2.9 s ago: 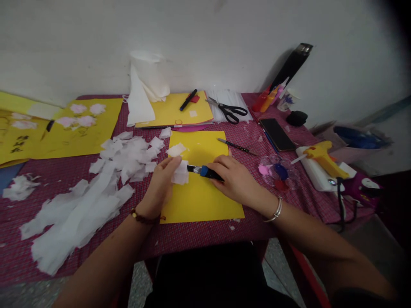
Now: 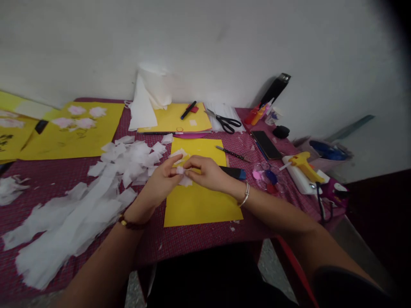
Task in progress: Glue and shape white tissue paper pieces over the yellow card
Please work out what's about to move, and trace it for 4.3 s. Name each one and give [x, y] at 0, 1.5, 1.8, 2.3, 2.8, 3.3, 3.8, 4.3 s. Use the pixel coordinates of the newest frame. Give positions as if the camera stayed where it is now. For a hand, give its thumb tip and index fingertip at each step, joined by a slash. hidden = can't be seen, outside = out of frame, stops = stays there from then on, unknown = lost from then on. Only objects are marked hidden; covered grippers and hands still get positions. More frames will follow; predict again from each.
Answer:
blue and black utility knife: [230, 173] [230, 173] [230, 173] [230, 173] [230, 173] [214, 168] [213, 172] [212, 174]
small folded white tissue: [184, 175] [187, 176] [187, 175] [188, 170] [189, 173] [181, 163] [178, 165] [180, 171]
left hand: [187, 176]/[184, 156] [188, 172]/[191, 175] [185, 167]/[190, 171] [186, 169]/[185, 160] [191, 174]/[191, 170] [179, 166]/[177, 162] [179, 164]/[178, 161] [187, 170]/[189, 167]
right hand: [185, 170]/[183, 170] [194, 173]/[190, 175] [194, 173]/[191, 175] [196, 169]/[195, 171] [196, 173]/[194, 175] [215, 173]/[210, 165] [218, 179]/[213, 172] [215, 180]/[210, 174]

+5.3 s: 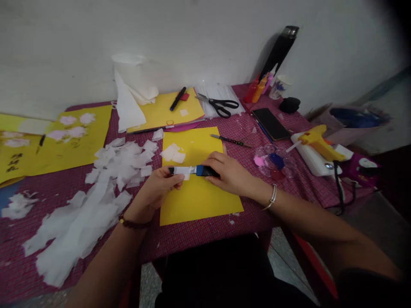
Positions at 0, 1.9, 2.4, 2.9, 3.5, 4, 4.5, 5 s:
blue and black utility knife: [200, 170] [223, 159] stops
white tissue strip: hidden hidden hidden hidden [92, 216] [149, 175] [192, 157] [194, 158]
small bunch of white tissue squares: [173, 153] [166, 157] [155, 136] hidden hidden hidden hidden hidden
right hand: [207, 176]/[200, 168] [177, 161]/[174, 163] [164, 134]/[157, 134] [146, 148]/[133, 144] [179, 175]/[172, 176] [187, 158]/[183, 166] [198, 142]/[200, 144] [199, 143]/[201, 145]

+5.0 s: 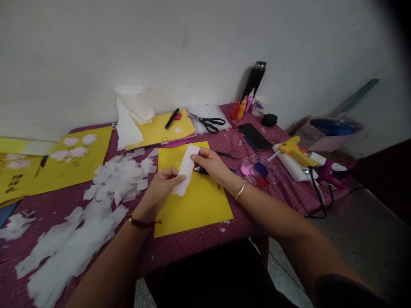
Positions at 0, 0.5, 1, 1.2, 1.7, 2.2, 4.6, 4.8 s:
blue and black utility knife: [213, 171] [213, 171] [213, 171] [213, 171] [213, 171] [213, 171] [204, 180] [205, 166]
white tissue strip: [186, 170] [186, 171] [182, 180] [187, 181] [184, 183] [184, 180] hidden [169, 175]
left hand: [187, 178]/[180, 179] [186, 174]/[179, 174] [186, 176]/[179, 177] [192, 179]/[189, 178] [188, 174]/[186, 174] [178, 167]/[180, 173] unknown
right hand: [189, 157]/[192, 159] [184, 172]/[187, 171] [184, 166]/[187, 167] [189, 163]/[190, 164] [184, 170]/[184, 171] [184, 173]/[182, 171] [214, 179]/[207, 171] [215, 172]/[210, 163]

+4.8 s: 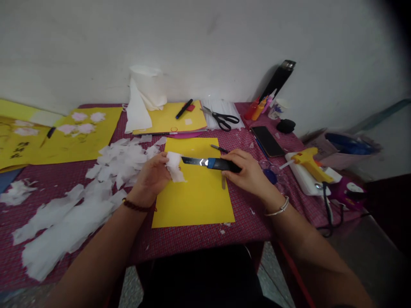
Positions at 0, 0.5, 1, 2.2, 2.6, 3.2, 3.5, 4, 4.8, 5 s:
blue and black utility knife: [211, 163] [211, 165] [208, 165] [206, 165] [205, 167] [209, 165] [223, 169] stops
white tissue strip: [175, 167] [176, 168] [181, 169] [187, 175] [179, 176] [179, 176] [179, 177] [175, 168] [184, 180] [186, 179]
left hand: [170, 160]/[168, 156] [173, 162]/[169, 159] [183, 166]/[178, 158] [193, 171]/[190, 175] [185, 172]/[183, 172] [185, 179]/[186, 174] [184, 180]/[186, 175] [179, 175]/[184, 164] [189, 169]/[187, 174] [188, 162]/[187, 175]
right hand: [223, 171]/[219, 160] [222, 172]/[219, 161] [219, 175]/[216, 164] [216, 176]/[213, 164] [216, 176]/[212, 165] [211, 169]/[206, 159] [183, 165]/[183, 161] [180, 135]/[178, 145] [190, 169]/[189, 171] [189, 171]/[189, 173]

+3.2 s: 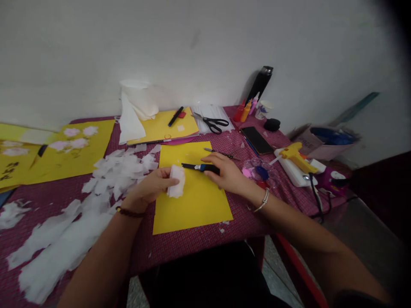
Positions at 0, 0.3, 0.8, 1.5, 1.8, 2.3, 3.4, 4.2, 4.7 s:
blue and black utility knife: [204, 168] [217, 170] [217, 170] [217, 170] [217, 170] [203, 168] [202, 170] [201, 169] [197, 174]
white tissue strip: [176, 181] [176, 182] [171, 174] [181, 185] [182, 183] [177, 180] [173, 177] [175, 177] [181, 186]
left hand: [182, 183]/[182, 179] [181, 184]/[182, 179] [176, 180]/[179, 169] [185, 173]/[184, 178] [183, 167]/[183, 179] [175, 169]/[184, 169] [173, 171]/[177, 170] [185, 173]/[186, 176] [190, 183]/[190, 188]
right hand: [206, 172]/[200, 162] [178, 170]/[179, 167] [173, 142]/[173, 151] [186, 173]/[185, 176] [184, 175]/[186, 178] [208, 175]/[203, 163] [217, 174]/[209, 165] [216, 174]/[209, 164] [211, 179]/[204, 169]

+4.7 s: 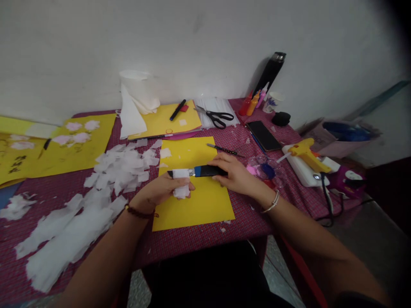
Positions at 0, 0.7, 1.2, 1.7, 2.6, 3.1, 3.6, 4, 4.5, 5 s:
blue and black utility knife: [198, 171] [207, 164] [217, 165] [217, 165] [217, 165] [217, 165] [204, 164] [209, 159] [204, 167] [203, 166]
white tissue strip: [181, 183] [182, 182] [183, 179] [164, 165] [187, 172] [182, 175] [176, 168] [165, 165] [173, 170] [177, 169]
left hand: [191, 180]/[191, 185] [190, 188]/[195, 183] [187, 178]/[189, 183] [170, 174]/[171, 172] [189, 172]/[188, 180] [181, 167]/[185, 176] [174, 165]/[181, 168] [165, 163]/[168, 164] [172, 166]/[173, 173] [181, 167]/[181, 174]
right hand: [213, 176]/[206, 166] [220, 168]/[214, 159] [185, 179]/[180, 174] [159, 160]/[167, 163] [189, 165]/[191, 166] [186, 172]/[187, 173] [208, 170]/[203, 159] [216, 166]/[209, 157] [213, 172]/[206, 164] [210, 173]/[205, 164]

